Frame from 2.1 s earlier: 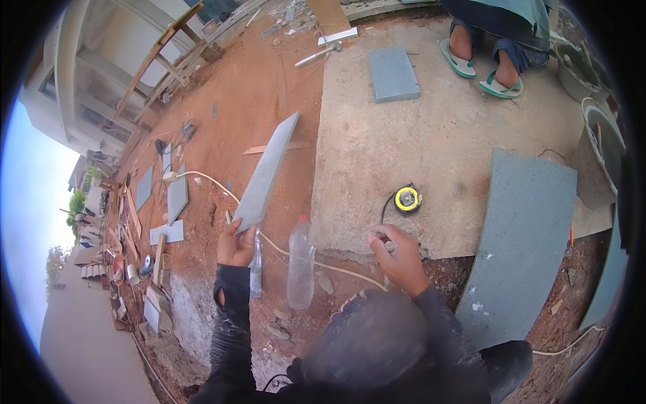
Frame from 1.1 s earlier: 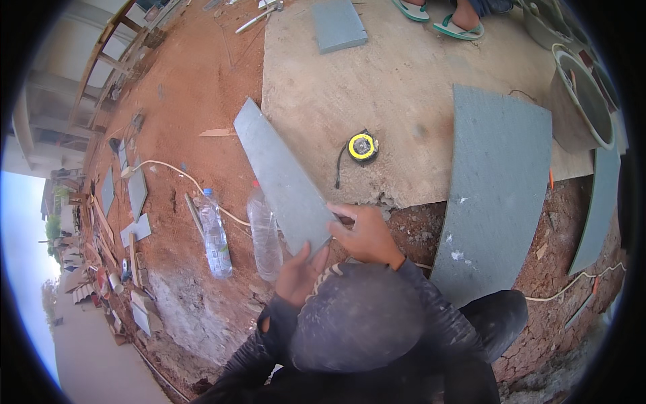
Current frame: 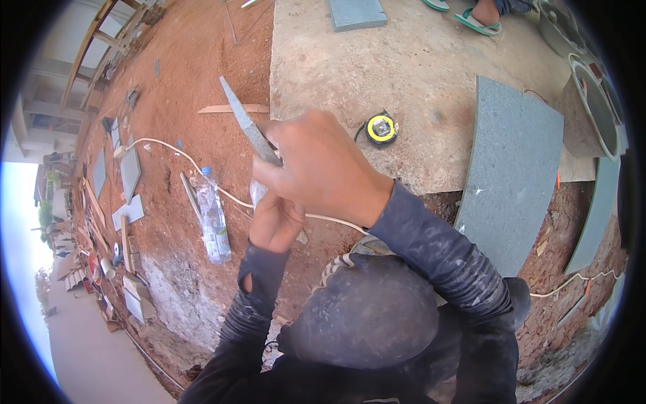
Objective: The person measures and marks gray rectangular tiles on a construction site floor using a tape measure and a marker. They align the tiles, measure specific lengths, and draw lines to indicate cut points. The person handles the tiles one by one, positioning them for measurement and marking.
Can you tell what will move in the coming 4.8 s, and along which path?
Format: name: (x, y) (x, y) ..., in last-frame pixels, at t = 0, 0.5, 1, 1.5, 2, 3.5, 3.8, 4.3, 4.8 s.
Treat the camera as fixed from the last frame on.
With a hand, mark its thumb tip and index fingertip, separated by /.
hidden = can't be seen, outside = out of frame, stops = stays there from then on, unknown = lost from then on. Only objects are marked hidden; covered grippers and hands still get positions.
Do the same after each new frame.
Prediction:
narrow gray tile strip: (252, 131) (258, 121) (253, 114) (460, 118) (457, 211) (455, 203) (459, 209) stops
left hand: (280, 180)/(292, 167) (282, 167)/(296, 153) (248, 134)/(257, 119) (349, 81)/(365, 63) (447, 225)/(451, 213) (450, 207)/(432, 200) (449, 207)/(428, 199) (447, 199)/(426, 196) (484, 55)/(476, 37)
right hand: (265, 165)/(283, 152) (272, 151)/(292, 143) (292, 178)/(305, 171) (535, 261)/(529, 240) (437, 329)/(428, 336) (432, 302)/(426, 303) (431, 300)/(425, 303) (435, 301)/(427, 306) (435, 299)/(428, 299)

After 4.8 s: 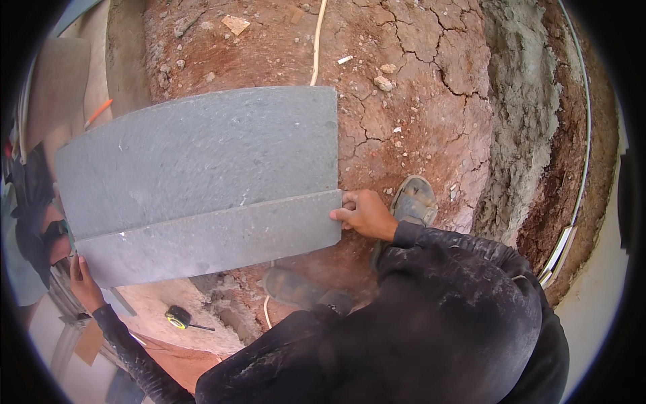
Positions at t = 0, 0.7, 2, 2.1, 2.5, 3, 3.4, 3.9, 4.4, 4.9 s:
narrow gray tile strip: (205, 240) (203, 241) (203, 240) (203, 240) (204, 240) (191, 239) (190, 242) (190, 241) (189, 242) (203, 242)
left hand: (81, 256)/(76, 252) (78, 252)/(75, 251) (76, 250)/(74, 248) (76, 250)/(74, 248) (76, 249)/(73, 247) (81, 242)/(78, 240) (84, 248)/(80, 245) (84, 248)/(81, 246) (84, 246)/(81, 242) (77, 243)/(74, 245)

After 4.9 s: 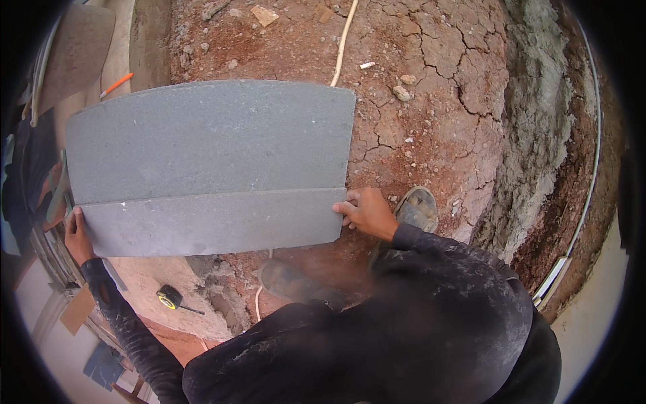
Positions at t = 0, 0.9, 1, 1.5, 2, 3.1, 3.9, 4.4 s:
narrow gray tile strip: (205, 224) (196, 219) (192, 223) (192, 220) (192, 217) (190, 211) (190, 215) (188, 218)
orange and white marker: (116, 85) (116, 85) (116, 85) (116, 85) (116, 85) (109, 82) (69, 176) (74, 189)
left hand: (77, 209)/(74, 210) (86, 202)/(80, 203) (87, 202)/(80, 204) (88, 202)/(83, 202) (94, 205)/(93, 207) (97, 199)/(89, 201) (96, 203)/(87, 205) (95, 202)/(86, 205)
right hand: (339, 205)/(346, 212) (342, 202)/(349, 207) (343, 203)/(352, 207) (344, 200)/(356, 205) (342, 202)/(356, 206) (132, 66)/(136, 59) (73, 182)/(78, 184) (75, 193)/(77, 192)

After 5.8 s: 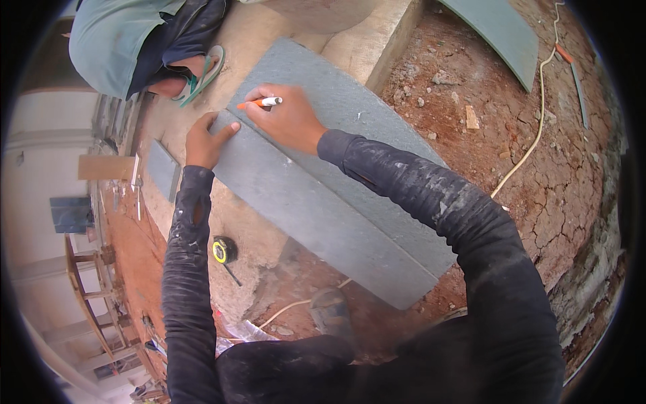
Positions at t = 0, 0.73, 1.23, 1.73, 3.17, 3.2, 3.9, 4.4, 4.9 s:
narrow gray tile strip: (313, 215) (309, 215) (314, 222) (293, 222) (320, 221) (321, 221) (282, 253) (403, 289) (519, 262)
orange and white marker: (259, 103) (288, 130) (391, 219) (448, 284) (438, 301) (439, 299) (452, 307) (547, 305) (540, 352)
left hand: (236, 125)/(222, 118) (236, 125)/(218, 117) (222, 121)/(209, 114) (208, 115)/(198, 107) (237, 121)/(212, 114) (238, 121)/(213, 114) (183, 179)/(186, 182) (296, 258)/(292, 255) (506, 193)/(482, 172)
right hand: (249, 108)/(252, 108) (277, 136)/(279, 138) (382, 221)/(378, 218) (444, 285)/(441, 278) (432, 281)/(423, 297) (432, 280)/(424, 296) (444, 290)/(444, 307) (547, 292)/(535, 307) (550, 339)/(537, 346)

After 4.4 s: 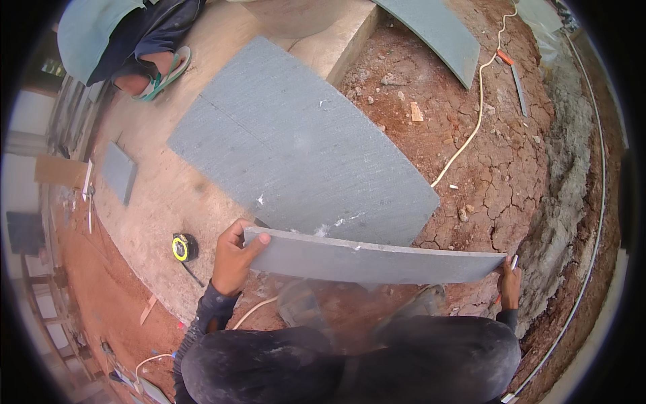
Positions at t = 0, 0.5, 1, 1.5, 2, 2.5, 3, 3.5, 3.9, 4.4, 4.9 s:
narrow gray tile strip: (373, 263) (476, 230) (476, 206) (481, 215) (481, 205) stops
large gray tile with white spots: (303, 162) (303, 162) (303, 162) (303, 162) (303, 162) (303, 162) (308, 161) (306, 165) (310, 162) (385, 128) (384, 131)
orange and white marker: (513, 266) (517, 316) (512, 297) (519, 296) (469, 255) (421, 263) (410, 274) (416, 276) (441, 272) (477, 261) (471, 264)
left hand: (268, 234)/(262, 234) (455, 157)/(432, 144) (458, 121)/(443, 110) (469, 131)/(455, 120) (370, 84)/(359, 84) (180, 119)/(173, 131) (183, 120)/(173, 135) (181, 117)/(173, 134) (170, 89)/(173, 97) outside/(189, 9) outside/(207, 0)
right hand: (510, 255)/(502, 272) (524, 303)/(513, 312) (516, 286)/(505, 296) (520, 285)/(508, 290) (460, 248)/(452, 250) (411, 247)/(407, 250) (404, 254)/(399, 257) (413, 253)/(406, 259) (442, 251)/(428, 258) (475, 237)/(471, 249) (473, 239)/(457, 248)

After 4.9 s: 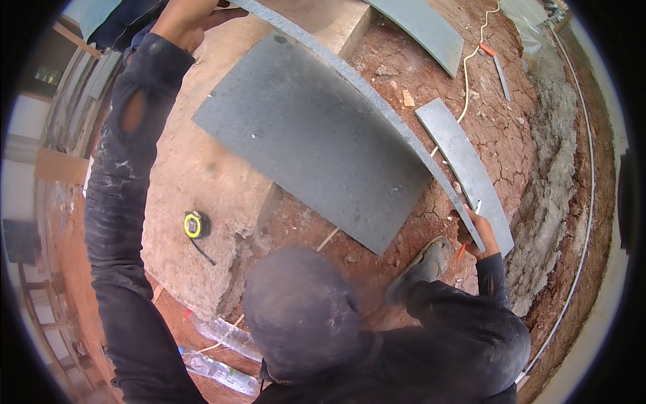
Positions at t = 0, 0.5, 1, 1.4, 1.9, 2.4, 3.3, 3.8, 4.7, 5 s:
narrow gray tile strip: (471, 172) (471, 172) (471, 172) (471, 172) (471, 172) (471, 172) (471, 172) (480, 171) (498, 285) (496, 274)
large gray tile with white spots: (382, 106) (445, 113) (477, 124) (474, 139) (477, 138) (467, 148) (498, 115) (505, 124) (468, 138) (461, 142)
orange and white marker: (469, 228) (503, 264) (534, 242) (530, 248) (541, 235) (533, 221) (541, 221) (505, 262) (499, 360) (490, 391)
left hand: outside outside (397, 28)/(393, 34) (401, 52)/(400, 58) (391, 64)/(391, 70) (390, 109)/(382, 115) (439, 32)/(433, 38) (440, 40)/(434, 44) (397, 90)/(393, 94) (389, 103)/(386, 106)
right hand: (468, 205)/(455, 214) (507, 241)/(496, 246) (537, 222)/(529, 224) (531, 228)/(523, 233) (542, 217)/(533, 220) (528, 213)/(522, 217) (548, 202)/(536, 206) (499, 250)/(500, 260) (482, 393)/(479, 393) (482, 382)/(480, 382)

